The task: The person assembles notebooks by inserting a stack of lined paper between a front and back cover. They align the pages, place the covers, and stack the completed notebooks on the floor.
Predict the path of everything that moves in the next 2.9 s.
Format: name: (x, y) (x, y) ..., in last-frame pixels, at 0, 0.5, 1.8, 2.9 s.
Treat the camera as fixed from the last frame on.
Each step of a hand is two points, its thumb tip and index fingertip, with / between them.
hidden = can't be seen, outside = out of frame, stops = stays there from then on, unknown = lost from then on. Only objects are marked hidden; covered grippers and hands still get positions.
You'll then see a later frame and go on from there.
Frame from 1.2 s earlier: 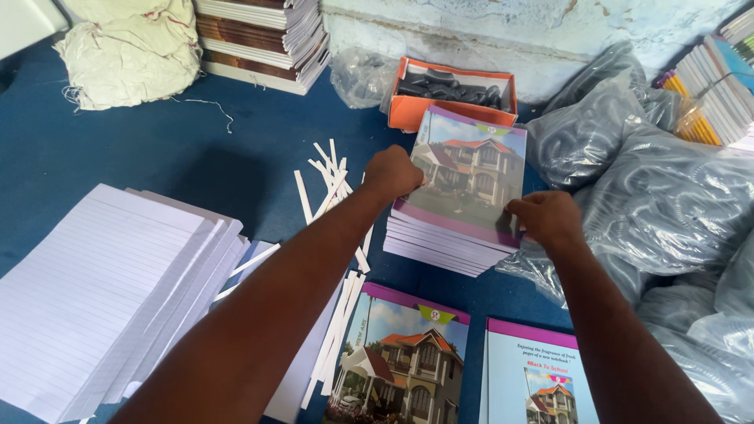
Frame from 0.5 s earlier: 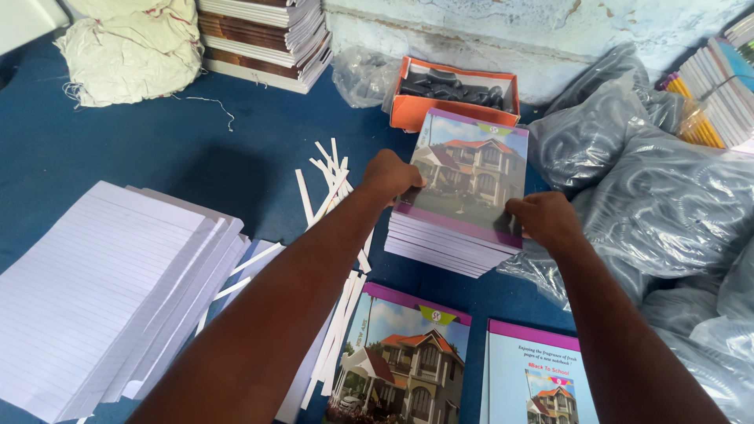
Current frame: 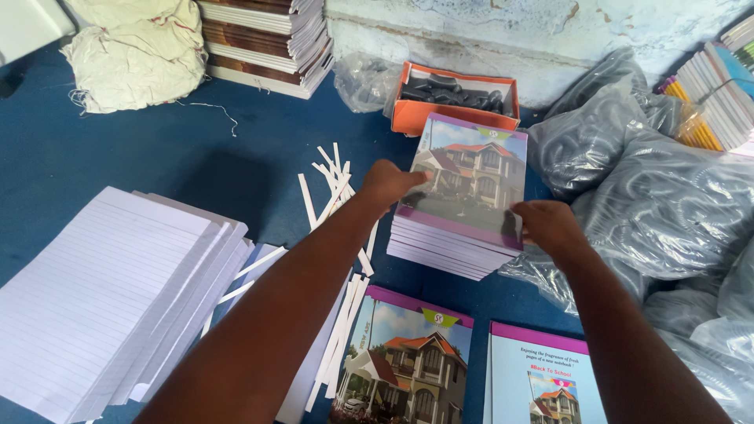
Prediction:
left hand: (427, 176)/(405, 184) (375, 183)/(372, 207) outside/(362, 407) (262, 341)/(262, 325)
right hand: (514, 204)/(508, 213) (553, 220)/(547, 226) outside/(443, 422) outside/(437, 417)

